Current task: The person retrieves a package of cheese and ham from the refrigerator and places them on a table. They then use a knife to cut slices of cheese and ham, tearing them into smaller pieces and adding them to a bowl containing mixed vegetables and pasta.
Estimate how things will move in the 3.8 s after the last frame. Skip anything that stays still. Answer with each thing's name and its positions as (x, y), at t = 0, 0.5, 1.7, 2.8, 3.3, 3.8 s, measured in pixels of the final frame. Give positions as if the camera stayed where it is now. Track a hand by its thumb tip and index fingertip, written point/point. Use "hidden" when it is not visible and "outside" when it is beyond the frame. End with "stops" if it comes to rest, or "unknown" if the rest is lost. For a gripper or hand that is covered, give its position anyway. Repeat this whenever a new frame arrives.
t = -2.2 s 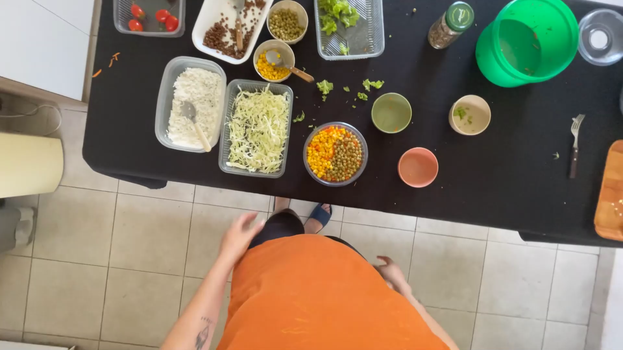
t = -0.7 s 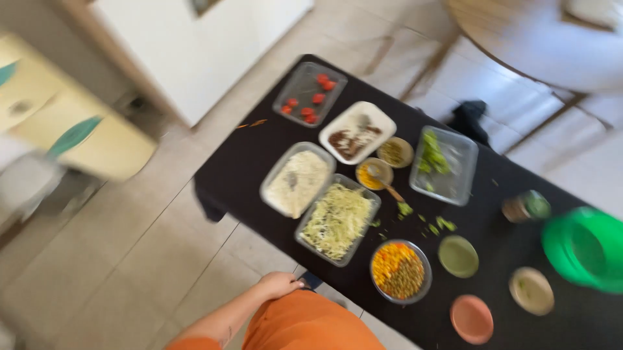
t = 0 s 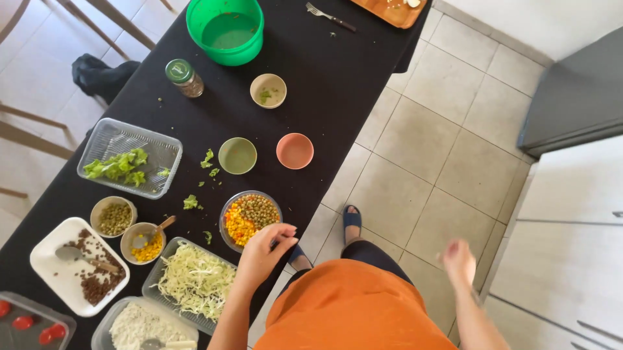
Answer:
left hand: (294, 242)/(294, 234) (346, 220)/(337, 220) (374, 91)/(367, 109) outside unknown
right hand: (442, 258)/(449, 251) (455, 230)/(452, 220) (415, 37)/(404, 24) (530, 106)/(544, 116) outside outside

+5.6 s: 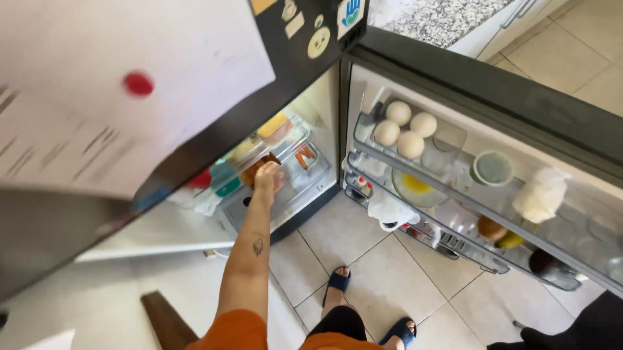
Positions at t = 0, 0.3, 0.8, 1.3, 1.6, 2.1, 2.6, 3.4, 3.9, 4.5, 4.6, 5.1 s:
dark gray refrigerator door: hidden hidden hidden (514, 156) (552, 158) outside outside hidden hidden hidden hidden hidden
plastic-wrapped tray of ham: (274, 127) (277, 134) (282, 148) (287, 165) (354, 264) outside outside outside outside outside outside outside
stack of yellow cheese slices: (273, 124) (275, 131) (279, 144) (285, 159) (355, 258) outside outside outside outside outside outside outside
left hand: (275, 163)/(272, 162) (280, 154)/(278, 152) (262, 156)/(267, 150) (278, 168)/(287, 158) (345, 264)/(353, 270) outside outside outside outside outside outside outside

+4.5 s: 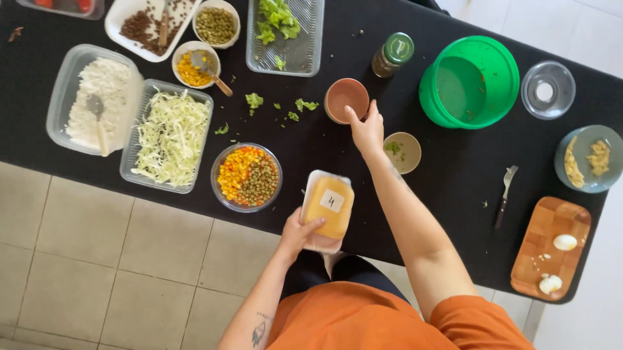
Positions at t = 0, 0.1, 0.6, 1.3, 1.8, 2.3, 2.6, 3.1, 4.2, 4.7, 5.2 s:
plastic-wrapped tray of ham: (326, 210) (337, 199) (342, 195) (345, 204) (342, 195) (348, 196) (346, 200) (340, 198) (342, 201) (342, 188) (348, 198)
stack of yellow cheese slices: (328, 206) (339, 195) (342, 189) (345, 189) (339, 189) (348, 193) (344, 197) (344, 197) (344, 201) (357, 209) (401, 217)
left hand: (328, 222)/(319, 213) (338, 205)/(329, 199) (314, 234)/(310, 235) (378, 202)/(375, 196) (368, 197)/(372, 191) (367, 151)/(363, 152) (340, 145)/(342, 129) (329, 235)/(326, 239) (337, 242)/(343, 245) (342, 198)/(334, 188) (378, 204)/(367, 190)
right hand: (347, 108)/(375, 102) (362, 131)/(375, 118) (364, 229)/(365, 212) (405, 194)/(401, 193) (409, 172)/(403, 172) (368, 201)/(371, 190) (384, 164)/(384, 157) (344, 237)/(342, 232) (350, 228)/(349, 228) (360, 239)/(359, 236) (417, 215)/(410, 208)

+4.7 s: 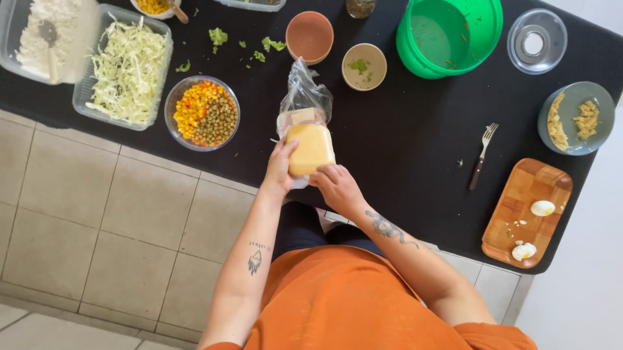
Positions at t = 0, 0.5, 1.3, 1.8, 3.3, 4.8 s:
plastic-wrapped tray of ham: (300, 131) (307, 142) (311, 153) (311, 153) hidden hidden
stack of yellow cheese slices: (311, 149) (364, 168) (374, 169) (327, 224) hidden hidden
left hand: (298, 139)/(293, 132) (337, 150)/(328, 136) (295, 131)/(295, 127) (245, 349)/(251, 349) outside outside
right hand: (311, 180)/(311, 178) (382, 168)/(377, 162) (382, 174)/(383, 165) (231, 269)/(218, 254) outside outside

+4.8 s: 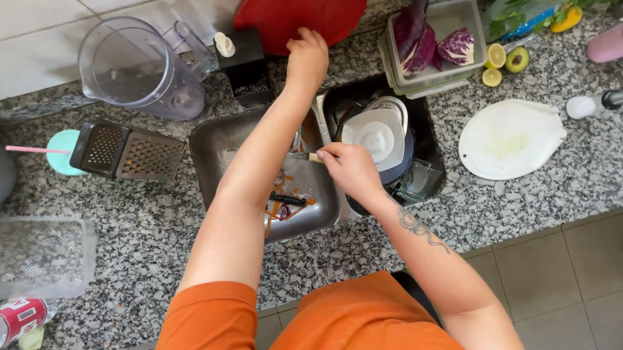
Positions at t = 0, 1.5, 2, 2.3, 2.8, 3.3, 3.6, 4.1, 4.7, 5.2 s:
small knife with cream handle: (308, 157) outside outside outside outside outside outside outside (471, 343) outside
right hand: (323, 152)/(319, 159) outside outside outside outside outside outside outside (484, 338)/(477, 332) outside

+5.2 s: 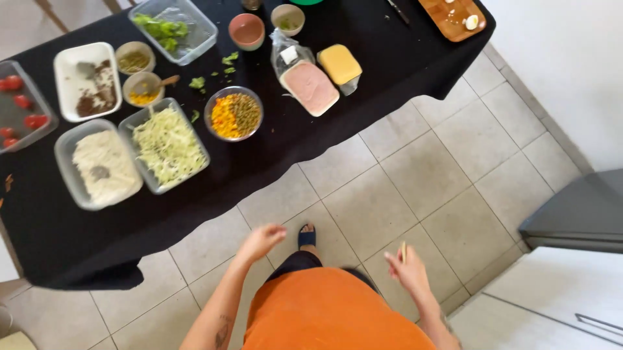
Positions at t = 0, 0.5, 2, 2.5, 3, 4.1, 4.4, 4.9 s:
small knife with cream handle: (404, 249) (414, 73) (368, 34) (350, 24) (338, 44) (334, 29) (333, 26) (323, 32)
left hand: (285, 234)/(286, 231) (334, 96)/(333, 94) (353, 69)/(348, 56) (344, 60)/(342, 52) (342, 58)/(339, 55) (338, 49)/(334, 46) (337, 41)/(334, 38) (328, 35)/(326, 37)
right hand: (386, 255)/(398, 261) (397, 93)/(410, 90) (354, 56)/(365, 50) (351, 46)/(360, 37) (348, 57)/(353, 49) (344, 44)/(346, 34) (339, 38)/(346, 31) (334, 36)/(335, 33)

